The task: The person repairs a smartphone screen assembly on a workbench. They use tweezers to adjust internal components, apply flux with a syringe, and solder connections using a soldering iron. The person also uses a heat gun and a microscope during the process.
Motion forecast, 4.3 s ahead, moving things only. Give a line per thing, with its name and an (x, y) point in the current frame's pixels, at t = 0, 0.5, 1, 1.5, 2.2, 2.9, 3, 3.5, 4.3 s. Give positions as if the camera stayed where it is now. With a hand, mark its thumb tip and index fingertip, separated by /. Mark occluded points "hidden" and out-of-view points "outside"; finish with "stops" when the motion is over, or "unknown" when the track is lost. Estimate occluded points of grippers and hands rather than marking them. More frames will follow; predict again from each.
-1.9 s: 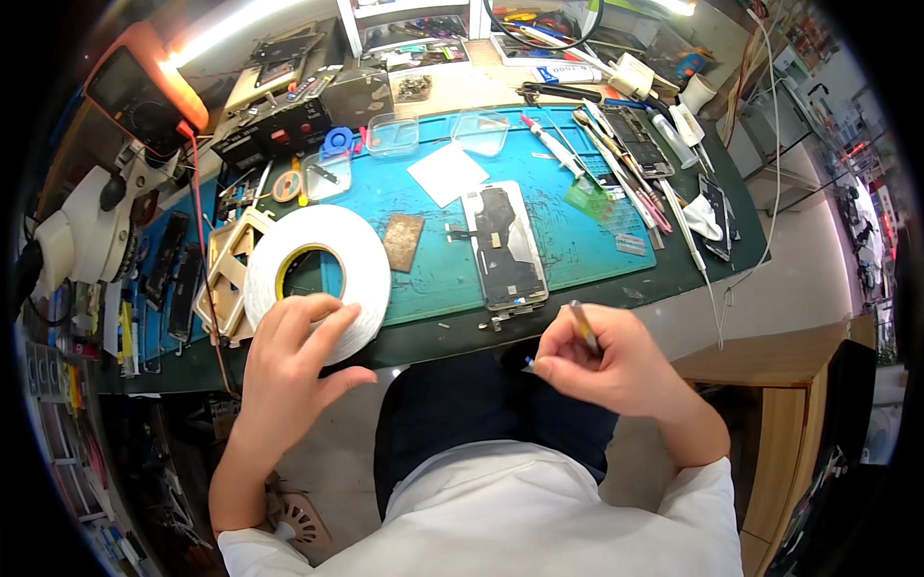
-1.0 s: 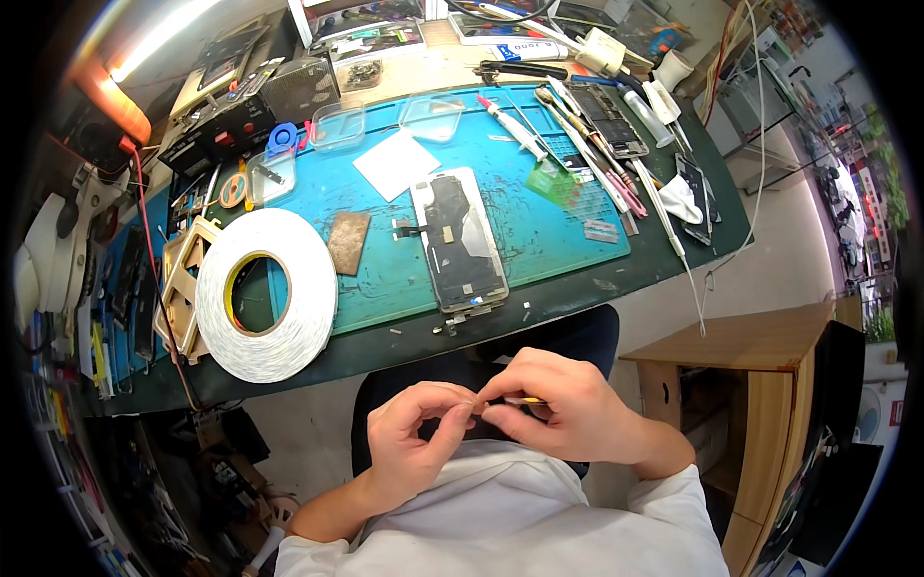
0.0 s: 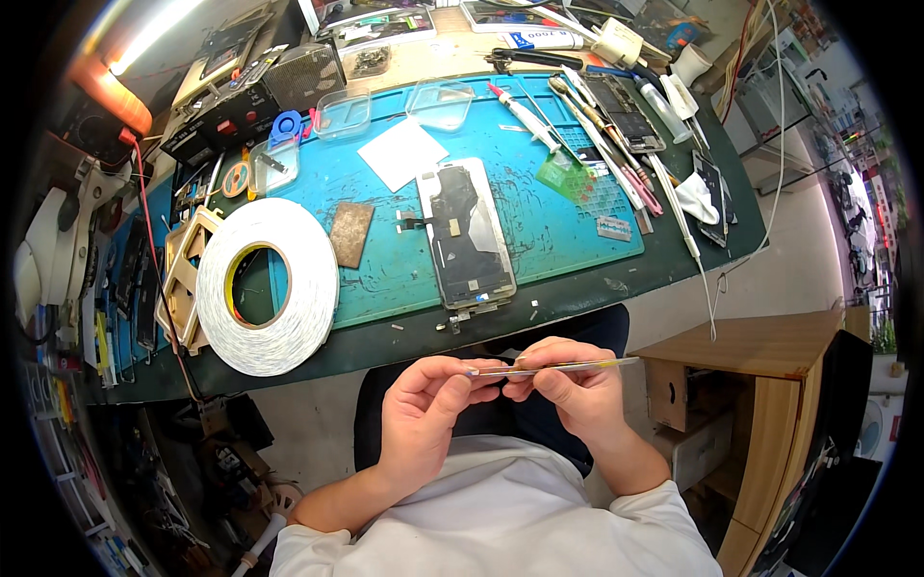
metal scalpel with yellow band: (560, 368) (557, 367) (574, 364) (592, 280) (591, 293) (594, 294) stops
small piece of adhesive tape: (472, 372) (472, 372) (486, 368) (506, 298) (498, 304) stops
left hand: (456, 383)/(468, 368) (457, 384)/(471, 369) (464, 382)/(477, 360) (475, 343)/(462, 295) (488, 361)/(471, 308) (494, 373)/(487, 314) (494, 373)/(488, 315) (491, 371)/(490, 313) (481, 361)/(483, 309)
right hand: (537, 379)/(519, 360) (537, 375)/(517, 361) (550, 370)/(531, 358) (559, 283)/(540, 283) (554, 296)/(538, 291) unknown

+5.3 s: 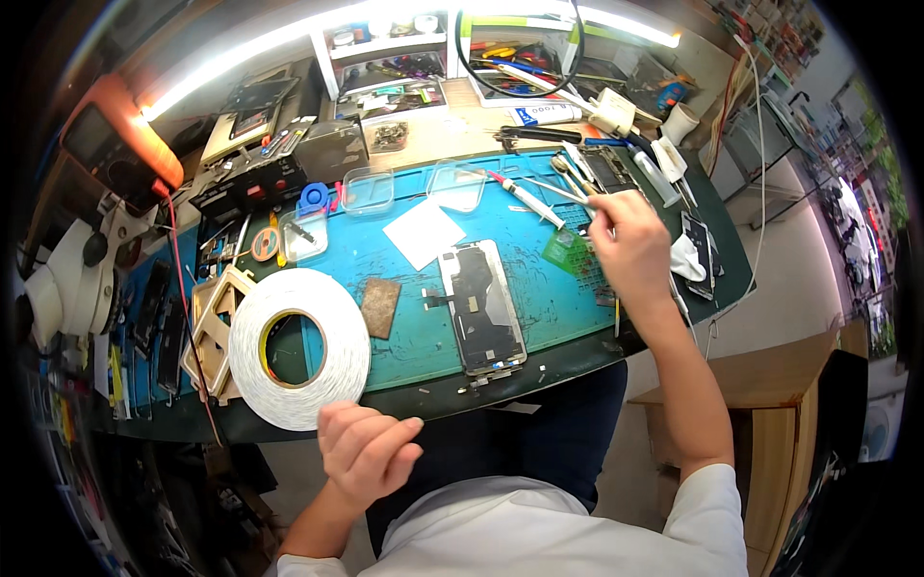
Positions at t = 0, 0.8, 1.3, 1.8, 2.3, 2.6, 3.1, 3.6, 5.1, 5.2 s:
white double-sided tape roll: (299, 349) (293, 349) (444, 515) (524, 370) hidden hidden hidden hidden hidden hidden
silver tweezers: hidden hidden hidden hidden hidden hidden hidden (760, 240) (581, 393) (582, 393)
left hand: (424, 444)/(413, 427) (358, 418)/(313, 356) (429, 555)/(442, 551) (479, 446)/(500, 418) (457, 448)/(462, 419) (455, 442)/(460, 415) (465, 469)/(473, 472) (500, 426)/(485, 369) (508, 434)/(485, 387) (508, 435)/(485, 388)
right hand: (604, 215)/(599, 201) (632, 231)/(637, 204) (549, 504)/(525, 466) (564, 380)/(561, 362) (560, 369)/(563, 368) (688, 214)/(695, 208) (700, 188)/(703, 180) (745, 259)/(743, 256) (547, 397)/(540, 379) (547, 398)/(539, 378)

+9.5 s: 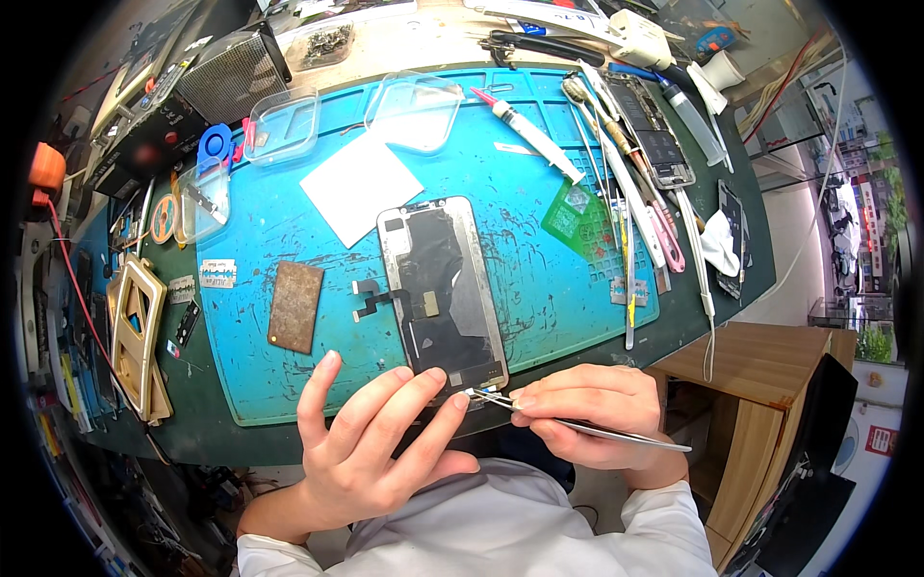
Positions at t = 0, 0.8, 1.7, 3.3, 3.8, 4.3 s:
silver tweezers: (577, 426) (577, 426) (578, 449) hidden (594, 424) (594, 424)
right hand: (530, 422)/(524, 403) (530, 423)/(524, 406) (533, 452)/(523, 443) unknown

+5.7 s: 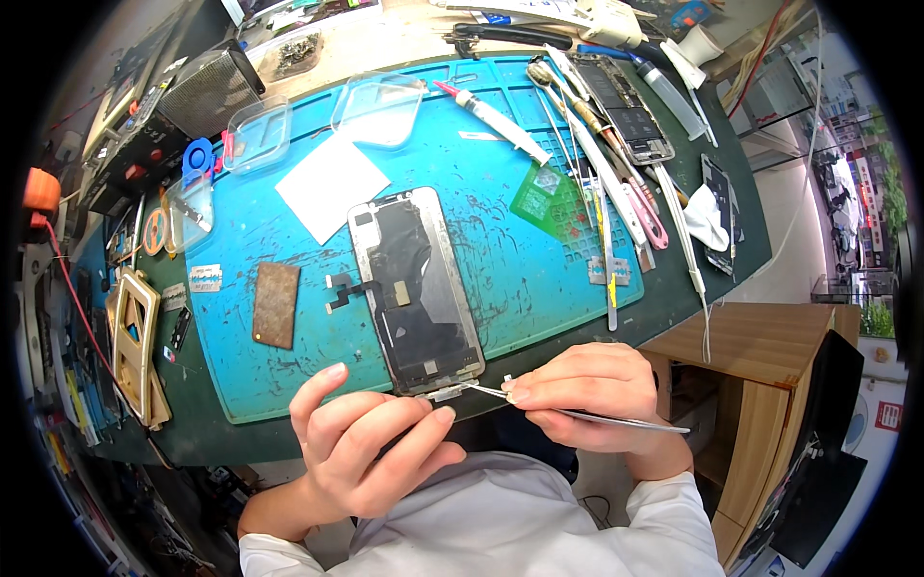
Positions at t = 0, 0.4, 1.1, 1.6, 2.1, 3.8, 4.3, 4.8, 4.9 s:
silver tweezers: (577, 414) (600, 343) (669, 241) stops
smartphone screen assembly: (414, 288) (414, 288) (414, 288) (418, 278) (414, 385) (377, 323) (373, 329) (377, 346) (373, 351)
left hand: (463, 456)/(438, 417) (387, 427)/(357, 404) (303, 397)/(304, 292) (296, 348)/(326, 281) (309, 463)/(358, 415) (357, 329)/(367, 278) (364, 321)/(376, 240) (330, 285)/(380, 241) (330, 291)/(382, 240)
right hand: (528, 407)/(519, 393) (583, 297)/(562, 265) (496, 266)/(490, 234) (414, 275)/(429, 265) (451, 414)/(434, 363) (426, 321)/(372, 274) (444, 278)/(362, 268) (436, 302)/(366, 271) (414, 338)/(383, 281)

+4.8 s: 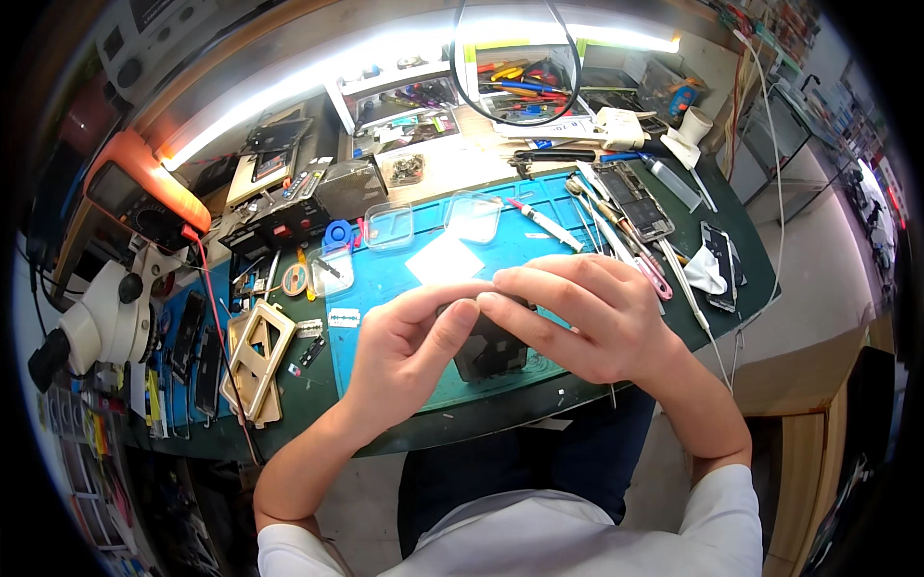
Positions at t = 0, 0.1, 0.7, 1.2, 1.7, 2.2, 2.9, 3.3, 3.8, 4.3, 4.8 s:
left hand: (469, 306)/(491, 290) (470, 308)/(492, 289) (465, 312)/(487, 293) (469, 312)/(488, 292) (472, 320)/(488, 300) (471, 320)/(487, 298) (477, 324)/(489, 300) (478, 316)/(491, 298) (466, 312)/(479, 298) (464, 313)/(476, 294) unknown
right hand: (520, 319)/(493, 295) (510, 332)/(503, 295) (514, 318)/(535, 322) (515, 317)/(534, 320) (515, 319)/(533, 319) (518, 320)/(533, 319) (517, 317)/(535, 319) (518, 316)/(537, 319) (514, 315)/(533, 316) stops

